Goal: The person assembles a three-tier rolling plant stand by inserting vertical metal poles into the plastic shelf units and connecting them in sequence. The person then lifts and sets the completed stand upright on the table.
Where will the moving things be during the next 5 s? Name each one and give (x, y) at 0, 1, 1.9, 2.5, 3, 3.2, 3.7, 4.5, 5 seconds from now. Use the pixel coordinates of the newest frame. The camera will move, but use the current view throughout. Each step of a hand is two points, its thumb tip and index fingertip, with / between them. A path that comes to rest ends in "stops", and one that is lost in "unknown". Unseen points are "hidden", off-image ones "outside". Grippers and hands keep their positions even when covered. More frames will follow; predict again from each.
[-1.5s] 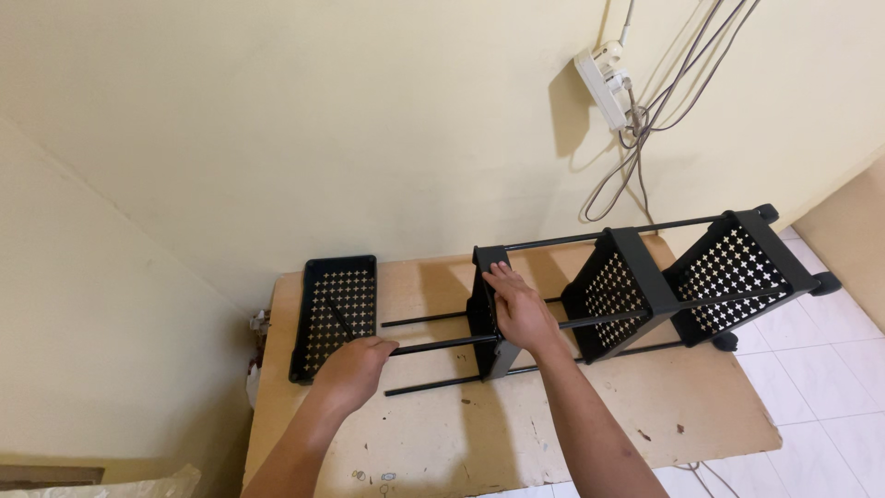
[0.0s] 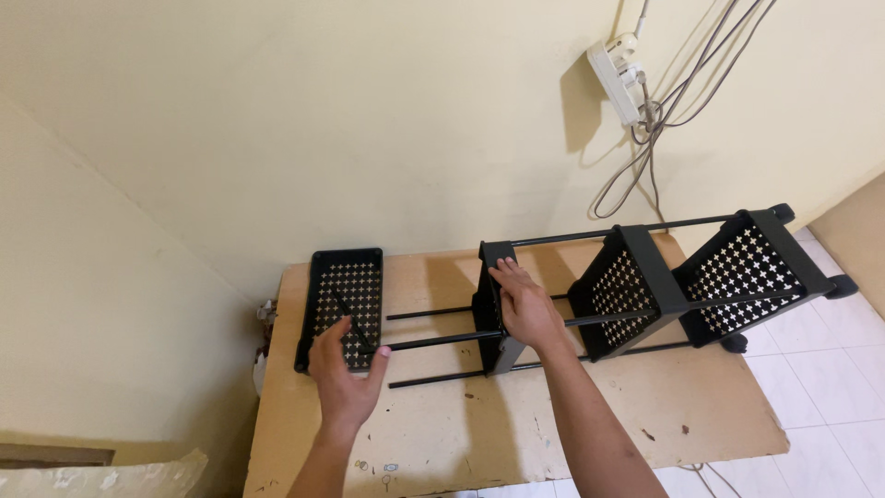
left hand: (378, 353)/(344, 329) (389, 343)/(390, 341) (389, 345)/(390, 345) (388, 342)/(389, 345) (381, 338)/(388, 342) (384, 340)/(386, 344) (384, 343)/(385, 345) (396, 335)/(396, 342) (394, 343)/(395, 346)

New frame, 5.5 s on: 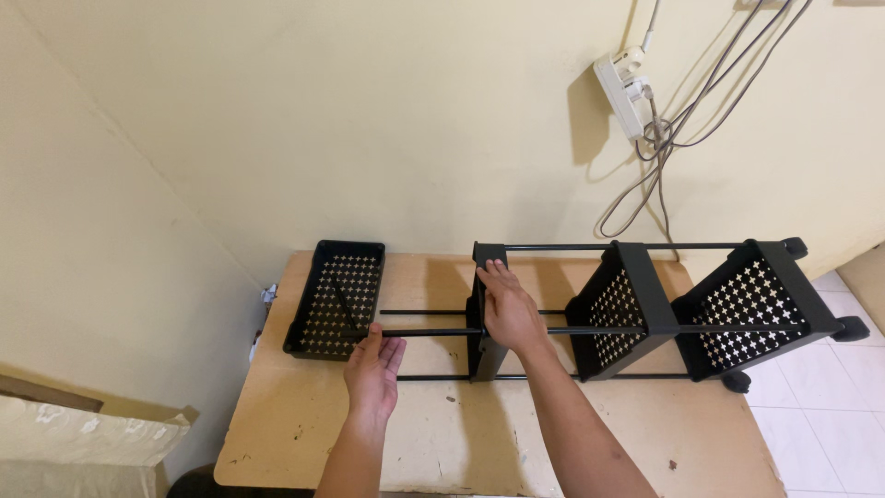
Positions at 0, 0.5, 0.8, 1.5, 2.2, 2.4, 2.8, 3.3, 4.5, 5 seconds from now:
left hand: (374, 331)/(378, 337) (376, 336)/(373, 343) (373, 335)/(376, 338) (375, 332)/(375, 338) (384, 336)/(386, 340) (396, 332)/(398, 340) (399, 334)/(403, 332) (433, 362)/(436, 365) (434, 341)/(430, 338) (421, 338)/(415, 341)

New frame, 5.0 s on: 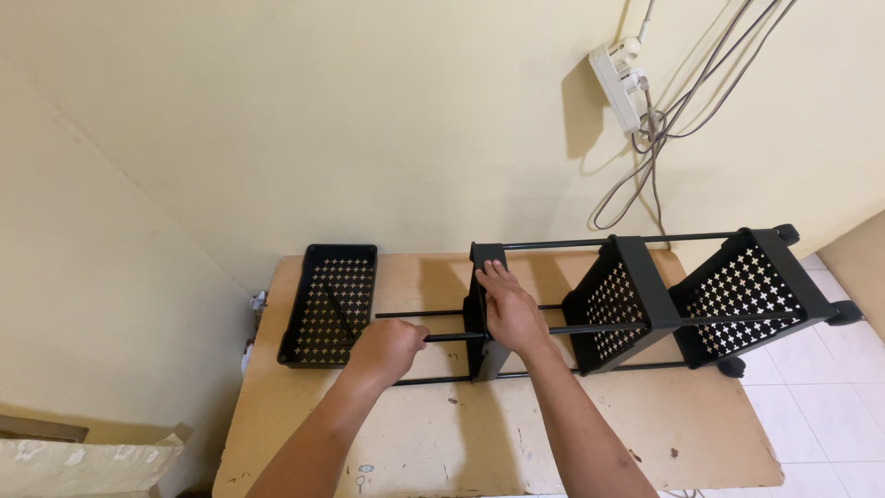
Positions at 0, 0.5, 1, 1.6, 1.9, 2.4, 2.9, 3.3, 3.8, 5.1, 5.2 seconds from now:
left hand: (420, 343)/(413, 347) (424, 347)/(420, 338) (397, 344)/(410, 342) (415, 345)/(410, 345) (384, 342)/(400, 337) (398, 343)/(400, 346) (399, 341)/(402, 331) (400, 344)/(396, 348) (403, 346)/(400, 346) (408, 340)/(415, 333) (408, 342)/(418, 331)
right hand: (493, 295)/(480, 271) (492, 297)/(478, 271) (491, 299)/(477, 273) (493, 301)/(479, 273) (491, 296)/(477, 272) (492, 298)/(478, 274) (476, 300)/(488, 264) (473, 304)/(486, 265) (477, 302)/(486, 266) (488, 300)/(487, 266) (487, 299)/(486, 267)

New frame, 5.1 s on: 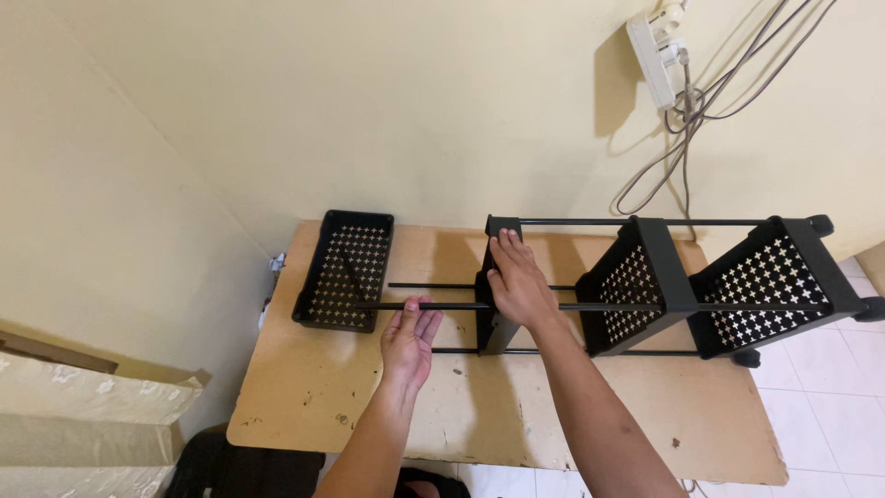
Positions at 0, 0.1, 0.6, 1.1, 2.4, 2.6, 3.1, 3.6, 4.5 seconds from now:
black metal pole: (425, 306) (425, 305) (407, 320) stops
black metal pole: (353, 275) (353, 275) (353, 275) (353, 275) (364, 262) (383, 249) (422, 239) stops
left hand: (411, 303)/(420, 298) (411, 305)/(422, 296) (331, 386)/(342, 386) (356, 303)/(359, 307) (344, 280)/(349, 267) (353, 264)/(359, 253) (393, 243)/(399, 239) (399, 241)/(405, 236) (400, 238)/(400, 236)

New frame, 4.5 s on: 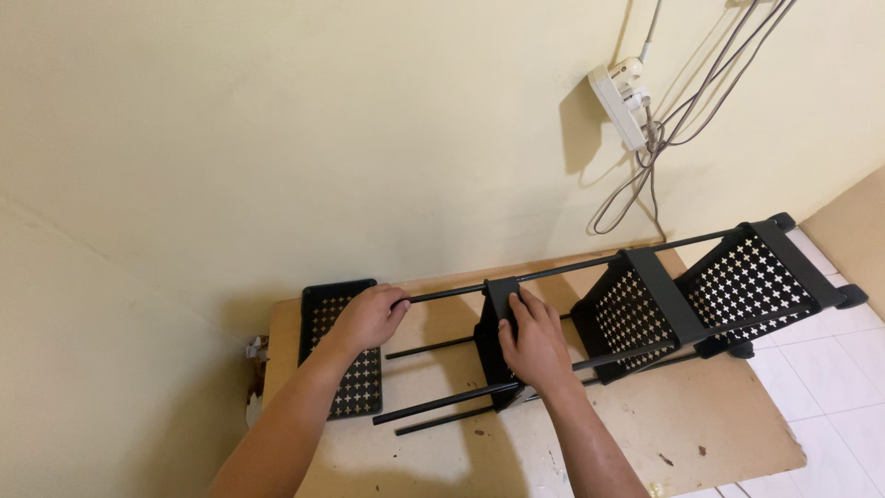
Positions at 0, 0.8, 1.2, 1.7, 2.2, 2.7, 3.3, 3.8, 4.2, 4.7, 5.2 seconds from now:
left hand: (407, 303)/(405, 300) (396, 306)/(400, 293) (387, 308)/(394, 299) (389, 307)/(394, 294) (386, 303)/(393, 289) (384, 305)/(392, 295) (387, 308)/(390, 291) (383, 310)/(385, 307) (388, 313)/(389, 304) (389, 310)/(398, 301) (391, 309)/(397, 299)
right hand: (504, 321)/(515, 293) (496, 312)/(500, 281) stops

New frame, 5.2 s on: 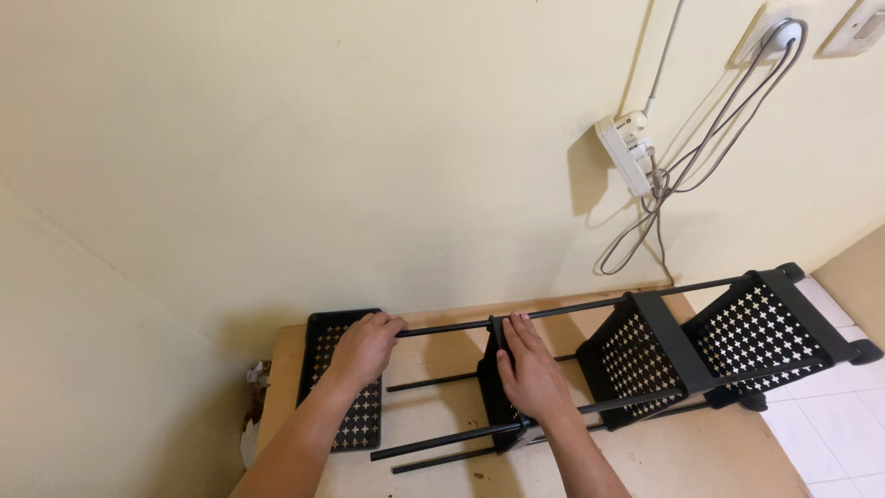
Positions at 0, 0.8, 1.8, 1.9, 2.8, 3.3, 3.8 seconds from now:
left hand: (395, 339)/(402, 329) (397, 338)/(407, 321) (401, 337)/(409, 328) (401, 341)/(409, 323) (399, 345)/(402, 336) (387, 342)/(388, 341) (389, 331)/(377, 313)

